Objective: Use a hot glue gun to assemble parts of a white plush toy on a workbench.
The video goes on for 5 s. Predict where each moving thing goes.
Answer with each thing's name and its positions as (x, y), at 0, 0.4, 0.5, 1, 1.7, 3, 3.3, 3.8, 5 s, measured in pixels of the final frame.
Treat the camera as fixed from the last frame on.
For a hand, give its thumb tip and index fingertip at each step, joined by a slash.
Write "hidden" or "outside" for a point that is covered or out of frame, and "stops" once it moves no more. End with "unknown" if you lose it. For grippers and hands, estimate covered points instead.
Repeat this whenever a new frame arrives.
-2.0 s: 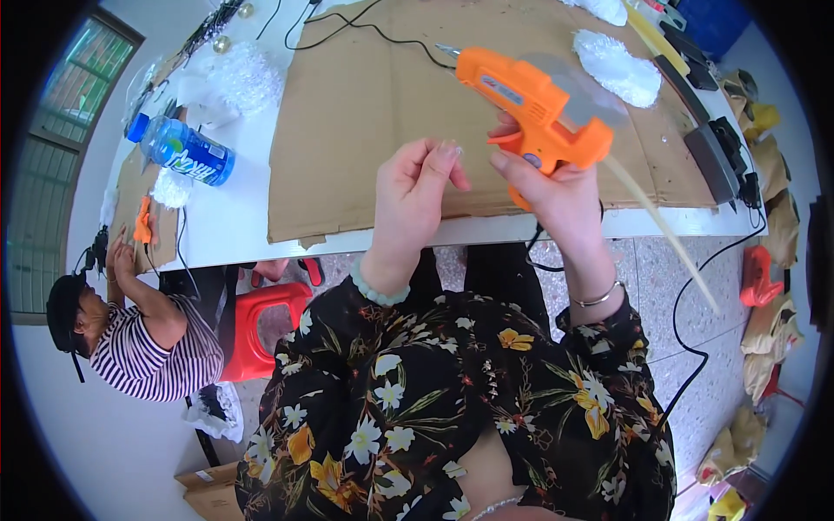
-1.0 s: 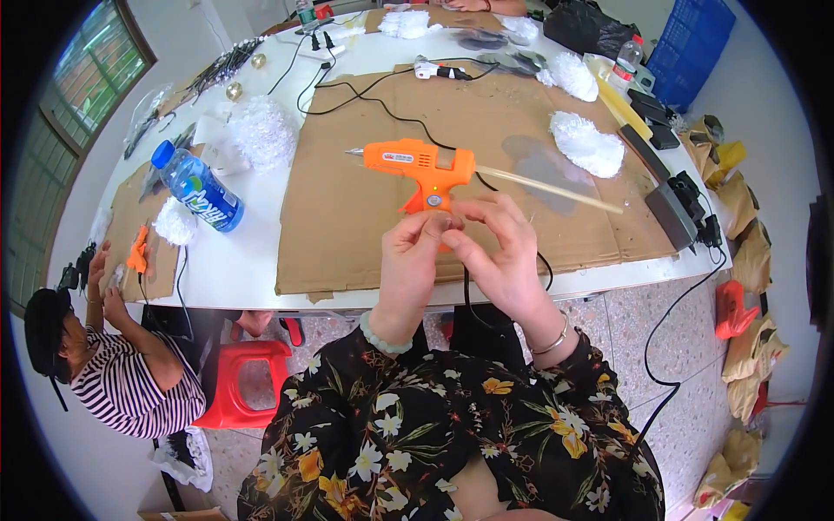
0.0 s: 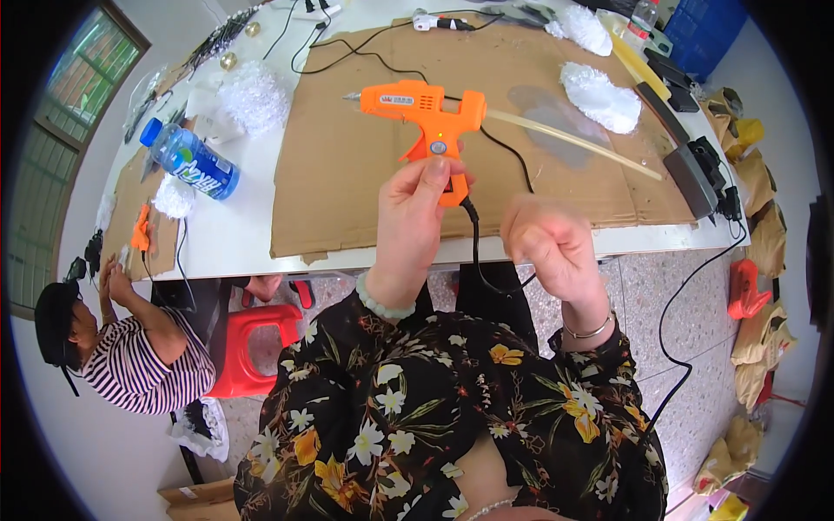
orange hot glue gun: (430, 115) (523, 144) (551, 145) (666, 189) (679, 194) (672, 197) (673, 193) (656, 184) (658, 192)
white plush fabric piece: hidden hidden hidden hidden (608, 107) (491, 147) (409, 168) (408, 161) (414, 156)
left hand: (437, 162)/(460, 167) (504, 187)/(513, 209) (532, 192)/(533, 216) (515, 121)/(520, 131) (586, 84)/(580, 74) (476, 80)/(471, 82) (382, 132)/(380, 120) (380, 134)/(401, 113) (438, 183)/(432, 175)
right hand: (516, 220)/(517, 229) (526, 182)/(509, 183) (547, 181)/(528, 188) (661, 206)/(636, 181) (664, 210)/(650, 181) (655, 210)/(642, 185) (659, 203)/(650, 179) (640, 202)/(634, 178) (639, 210)/(629, 187)

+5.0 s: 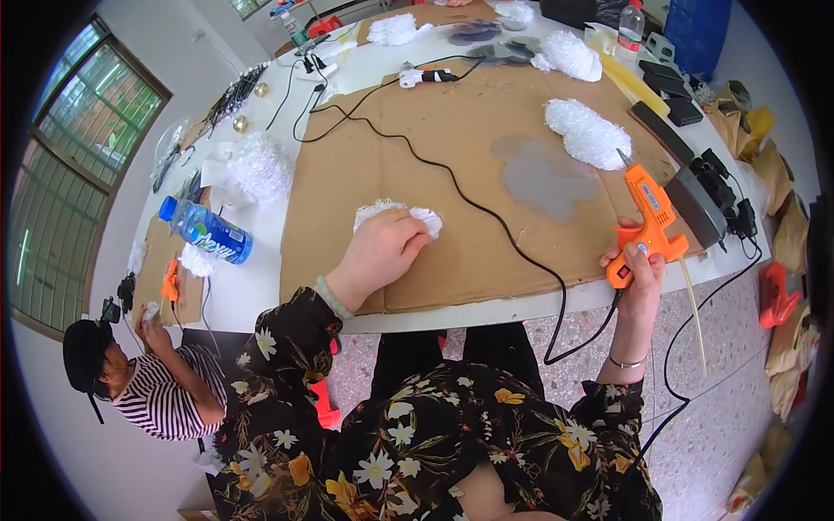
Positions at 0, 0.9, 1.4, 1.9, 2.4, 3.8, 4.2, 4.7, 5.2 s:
orange hot glue gun: (650, 221) (654, 215) (657, 216) (658, 220) (658, 221) (659, 215) (659, 221) (655, 211) (633, 202)
white plush fabric piece: (401, 219) (409, 228) (410, 224) (390, 214) (390, 214) (400, 235) stops
left hand: (427, 241)/(421, 234) (379, 233)/(388, 226) (374, 222)/(390, 187) (297, 181)/(310, 177) (330, 225)/(336, 204) (366, 229)/(358, 216) (281, 183)/(289, 180) (354, 120)/(373, 118) (490, 228)/(499, 230)
right hand: (631, 244)/(622, 219) (637, 237)/(633, 211) (639, 237)/(634, 211) (638, 244)/(629, 219) (640, 240)/(633, 214) (640, 238)/(641, 207) (640, 244)/(631, 217) (635, 245)/(630, 213) (609, 237)/(606, 206)

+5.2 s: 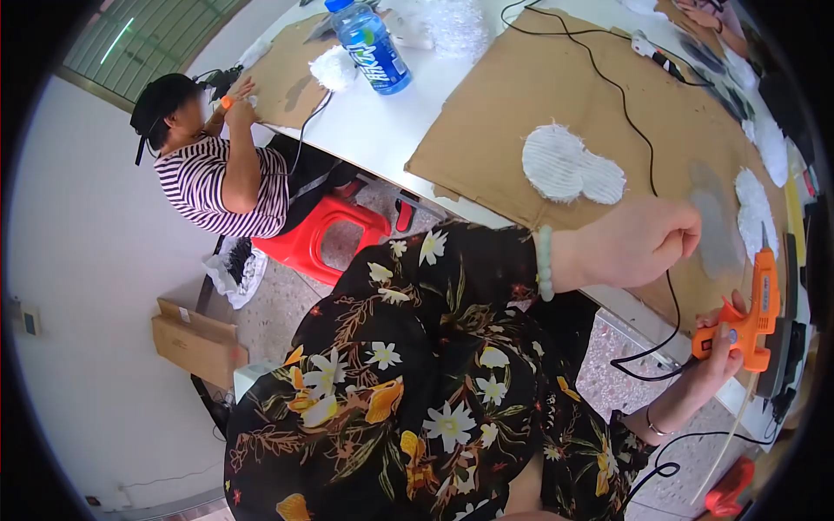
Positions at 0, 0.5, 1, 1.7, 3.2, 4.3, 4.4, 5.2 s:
orange hot glue gun: (756, 313) (720, 277) (724, 272) (724, 307) (729, 327) (737, 341) stops
clear plastic cutout: hidden hidden hidden hidden (730, 212) (582, 187) (582, 188) (590, 192)
left hand: (676, 239)/(680, 246) (669, 269)/(690, 249) (651, 257)/(659, 243) (527, 192)/(535, 207) (714, 167)/(705, 161) (569, 154)/(574, 161) (570, 154)/(574, 161) (574, 163)/(579, 163)
right hand: (726, 323)/(735, 295) (665, 288)/(703, 259) (671, 268)/(704, 243) (668, 297)/(698, 271) (697, 315)/(719, 305) (711, 323)/(727, 315) stops

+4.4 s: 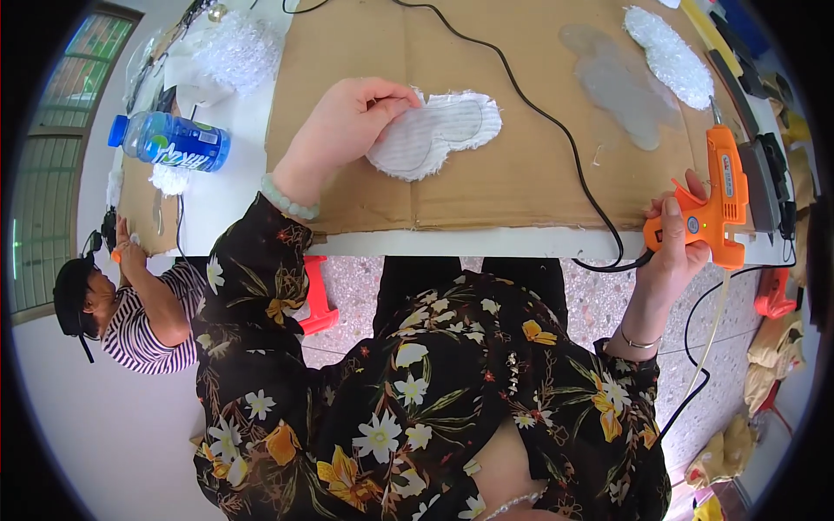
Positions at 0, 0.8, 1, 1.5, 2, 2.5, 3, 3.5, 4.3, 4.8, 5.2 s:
orange hot glue gun: (718, 202) (718, 202) (718, 203) (716, 196) (589, 112) (531, 77) (493, 106) (530, 63) (515, 71) (542, 47) (461, 36)
white plush fabric piece: (433, 133) (433, 133) (433, 133) (433, 133) (433, 133) (433, 133) (433, 133) (433, 133) (433, 133) (433, 133) (451, 121)
left hand: (401, 103)/(414, 105) (408, 111)/(416, 106) (409, 108)/(414, 102) (402, 181)/(395, 166) (395, 211)/(391, 189) (395, 153)/(390, 131) (406, 109)/(405, 86) (398, 185)/(392, 171) (475, 231)/(476, 200) (445, 194)/(441, 171) (397, 89)/(394, 84)
right hand: (675, 197)/(691, 174) (672, 197)/(686, 173) (672, 199)/(686, 175) (667, 206)/(684, 165) (542, 165)/(550, 107) (497, 141)/(496, 99) (472, 162)/(474, 122) (510, 119)/(514, 99) (515, 114)/(518, 94) (526, 91)/(531, 68) (464, 87)/(475, 79)

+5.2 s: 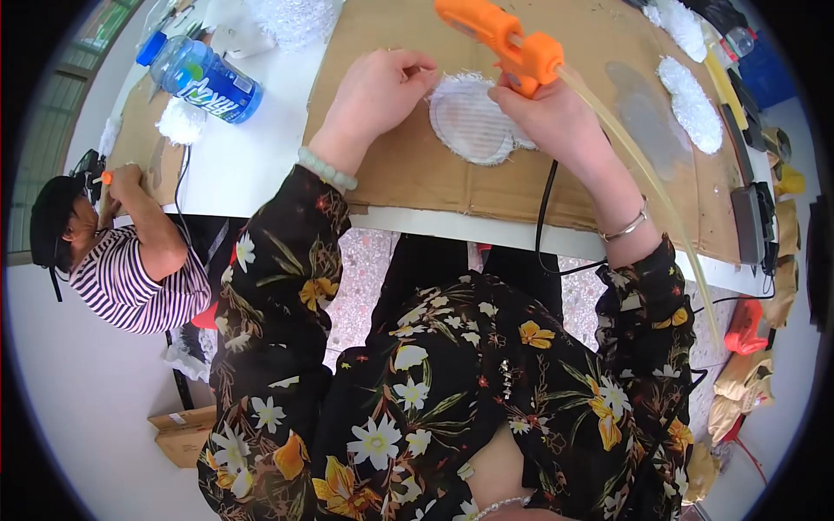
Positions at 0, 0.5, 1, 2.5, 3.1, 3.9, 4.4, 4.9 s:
orange hot glue gun: (506, 42) (490, 53) (543, 47) (456, 101) (469, 83) (583, 32) (587, 91) (546, 92)
white plush fabric piece: (476, 119) (454, 114) (462, 115) (456, 109) stops
left hand: (433, 78)/(429, 74) (401, 86)/(396, 82) (430, 81)/(431, 66) (447, 196)/(446, 166) (448, 201)/(448, 174) (425, 63)/(421, 46) (449, 64)/(447, 63) (459, 62)/(456, 61)
right hand: (499, 87)/(508, 83) (491, 91)/(502, 43) (505, 84)/(505, 74) (477, 129)/(461, 79) (477, 131)/(471, 71) (549, 61)/(540, 37) (584, 148)/(572, 104) (556, 143)/(546, 110)

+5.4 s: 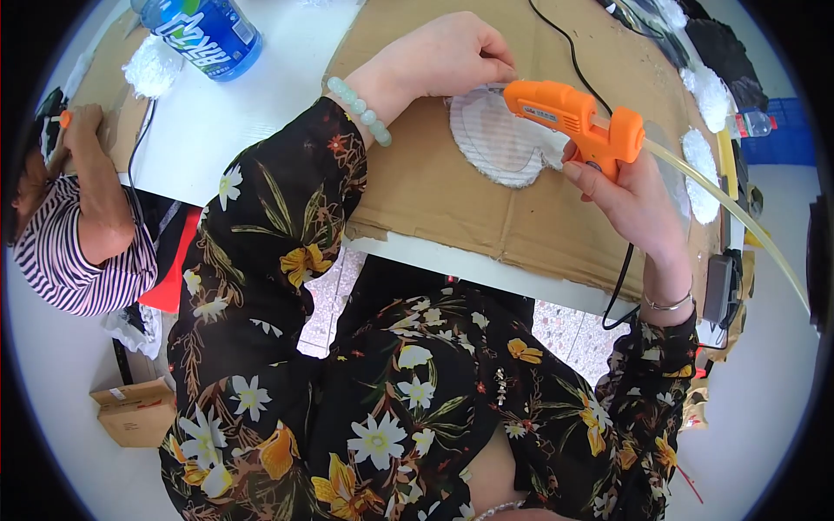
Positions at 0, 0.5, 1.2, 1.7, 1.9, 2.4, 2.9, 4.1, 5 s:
orange hot glue gun: (577, 122) (574, 123) (584, 130) (595, 135) (596, 136) (601, 141) (606, 142) (580, 127) (656, 169)
white plush fabric piece: (506, 135) (506, 135) (506, 135) (506, 135) (506, 135) (506, 135) (506, 135) (506, 135) (535, 145)
clear plastic cutout: (504, 135) (504, 135) (504, 135) (504, 135) (504, 135) (504, 135) (504, 135) (504, 135) (529, 146)
left hand: (506, 73)/(503, 70) (504, 75)/(502, 72) (505, 75)/(499, 72) (502, 72)/(500, 69) (501, 72)/(500, 70) (501, 71)/(498, 68) (495, 72)/(496, 71) (506, 77)/(504, 75) (504, 139)/(517, 111)
right hand: (575, 169)/(576, 154) (570, 166)/(575, 158) (582, 174)/(587, 161) (591, 177)/(598, 168) (592, 178)/(599, 169) (599, 183)/(606, 174) (602, 184)/(611, 177) (579, 176)/(590, 153) (638, 195)/(633, 193)

